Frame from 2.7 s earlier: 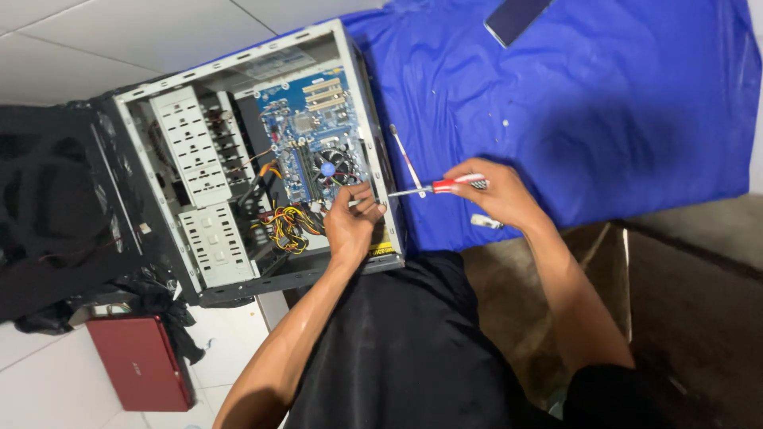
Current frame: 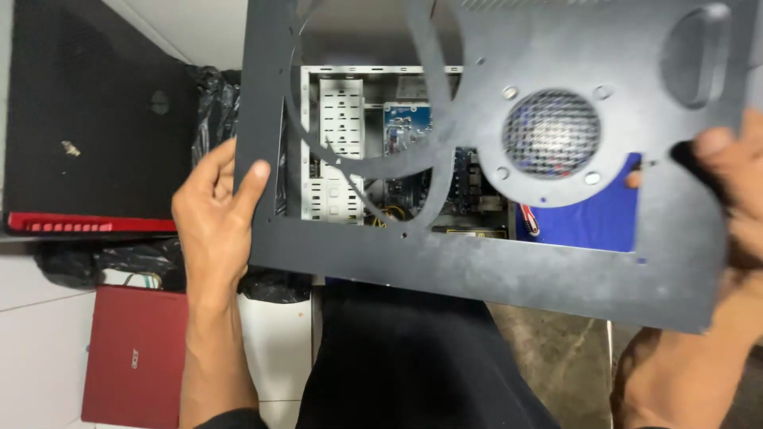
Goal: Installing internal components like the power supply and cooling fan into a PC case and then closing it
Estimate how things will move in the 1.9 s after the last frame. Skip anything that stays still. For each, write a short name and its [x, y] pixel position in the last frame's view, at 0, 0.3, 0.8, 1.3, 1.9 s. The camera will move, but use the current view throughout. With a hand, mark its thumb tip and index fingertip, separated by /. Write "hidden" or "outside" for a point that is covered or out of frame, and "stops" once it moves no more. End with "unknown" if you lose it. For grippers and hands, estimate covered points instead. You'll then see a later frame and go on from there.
dark gray PC side panel with cutouts: [489, 137] [441, 134] [424, 171] [415, 170] [409, 166]
left hand: [261, 163]/[239, 138] [290, 196]/[265, 181] [328, 217]/[309, 205] [324, 218]/[304, 204] [320, 216]/[299, 202]
right hand: [686, 141]/[655, 132] [576, 166]/[591, 151] [514, 181]/[525, 173] [506, 176]/[520, 168] [497, 182]/[512, 171]

